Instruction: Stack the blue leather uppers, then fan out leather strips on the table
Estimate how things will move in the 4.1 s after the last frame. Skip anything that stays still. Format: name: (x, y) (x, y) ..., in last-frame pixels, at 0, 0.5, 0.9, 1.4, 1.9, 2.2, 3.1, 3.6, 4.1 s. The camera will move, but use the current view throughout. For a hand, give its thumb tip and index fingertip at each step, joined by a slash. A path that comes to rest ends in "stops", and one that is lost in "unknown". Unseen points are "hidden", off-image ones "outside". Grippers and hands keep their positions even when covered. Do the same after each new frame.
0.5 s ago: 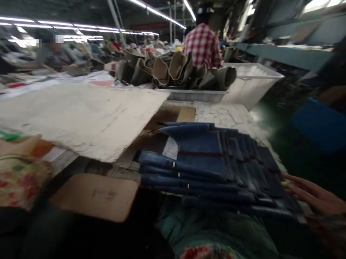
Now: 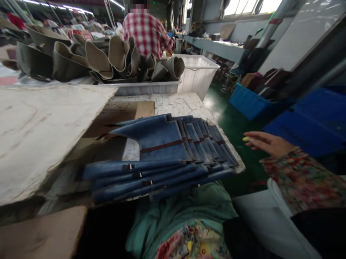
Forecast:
glue bottle with green nozzle: hidden hidden (251, 148) (253, 126) (244, 128) (234, 144) (246, 126) (233, 122) (231, 122)
right hand: (249, 141)/(245, 136) (231, 134)/(215, 132) (258, 139)/(249, 139) (255, 120)/(257, 120) (246, 121)/(240, 125) (234, 133)/(227, 140) (247, 120)/(248, 121) (232, 119)/(236, 116) (230, 120)/(233, 116)

